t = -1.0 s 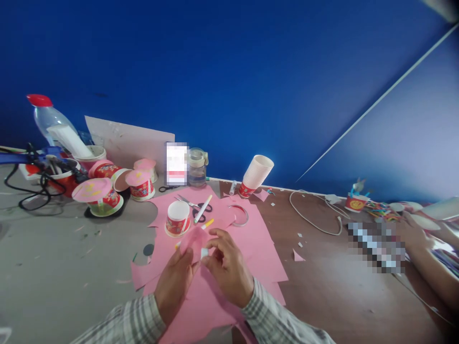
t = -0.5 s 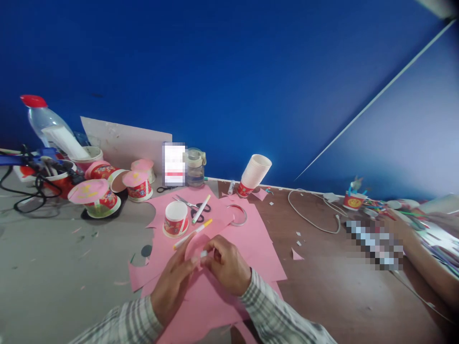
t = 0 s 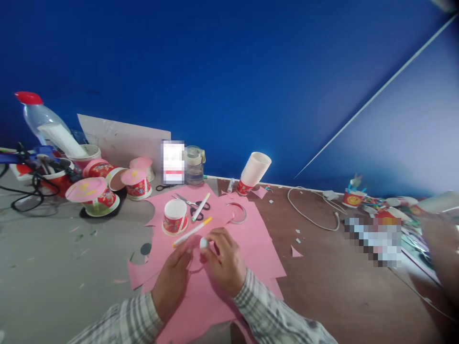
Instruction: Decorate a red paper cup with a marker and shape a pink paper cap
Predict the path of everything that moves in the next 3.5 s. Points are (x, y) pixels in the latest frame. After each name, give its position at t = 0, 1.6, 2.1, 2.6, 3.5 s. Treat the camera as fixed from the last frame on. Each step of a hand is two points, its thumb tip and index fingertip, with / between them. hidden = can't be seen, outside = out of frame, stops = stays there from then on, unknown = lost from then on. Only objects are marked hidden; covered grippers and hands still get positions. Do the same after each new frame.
pink paper cap: (196, 256) hidden (199, 247) (195, 260) (194, 265)
small white glue stick: (204, 245) (203, 250) (206, 250) (200, 246) (195, 246)
right hand: (205, 245)/(203, 243) (204, 249)/(204, 248) (207, 253)/(205, 252) (202, 247)/(199, 245) (197, 248)/(193, 249)

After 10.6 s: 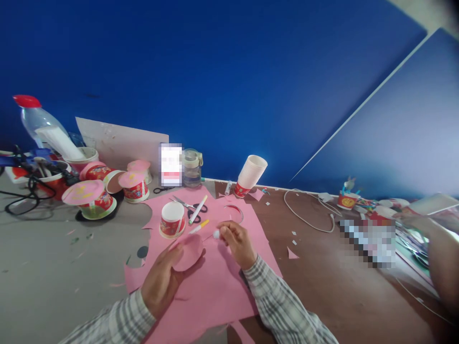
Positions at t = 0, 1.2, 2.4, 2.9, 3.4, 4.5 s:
pink paper cap: (188, 252) (200, 239) (202, 255) (205, 246) (164, 205) (170, 214)
left hand: (183, 246)/(190, 236) (185, 246)/(186, 234) (188, 249)/(186, 241) (184, 246)/(185, 236) (171, 231)/(158, 212) (175, 230)/(172, 221)
right hand: (222, 227)/(216, 230) (216, 228)/(222, 241) (207, 236)/(190, 237) (215, 229)/(197, 236) (159, 210)/(164, 187) (177, 197)/(169, 186)

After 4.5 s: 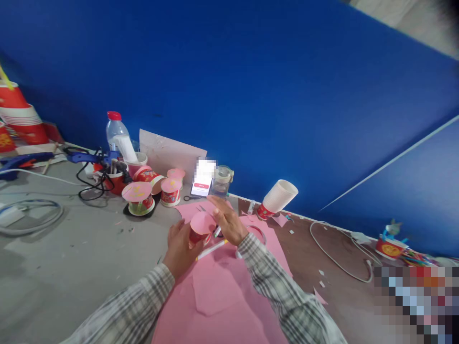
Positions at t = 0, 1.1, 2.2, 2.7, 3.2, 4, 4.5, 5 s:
pink paper cap: (203, 223) (202, 226) (239, 276) (240, 282) (240, 284) (241, 288) stops
red paper cup: (197, 236) (198, 237) (227, 288) (230, 292) (231, 297) (233, 306) stops
white marker with yellow ends: (211, 249) (211, 249) (211, 249) (211, 249) (213, 247) (226, 232) (195, 227) (207, 230)
yellow marker cap: (224, 243) (224, 243) (224, 243) (224, 243) (229, 238) (249, 240) (248, 239) (241, 235)
left hand: (203, 239)/(201, 229) (202, 240)/(201, 232) (229, 293)/(238, 263) (227, 299)/(240, 268) unknown
right hand: (216, 209)/(207, 197) (203, 219)/(193, 213) (260, 241)/(256, 235) (264, 238)/(262, 247) (238, 236)/(229, 234) (250, 240)/(246, 240) (252, 239)/(249, 238) (247, 230)/(242, 229)

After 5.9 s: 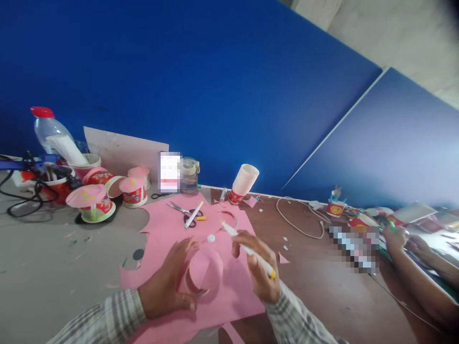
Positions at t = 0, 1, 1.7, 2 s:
white marker with yellow ends: (249, 250) (227, 244) (208, 255) (224, 237)
left hand: (191, 305)/(193, 237) (200, 288)/(207, 248) (202, 284)/(212, 250) (200, 287)/(208, 248)
right hand: (245, 252)/(232, 240) (220, 248)/(207, 235) (200, 270)/(186, 262) (217, 253)/(205, 235)

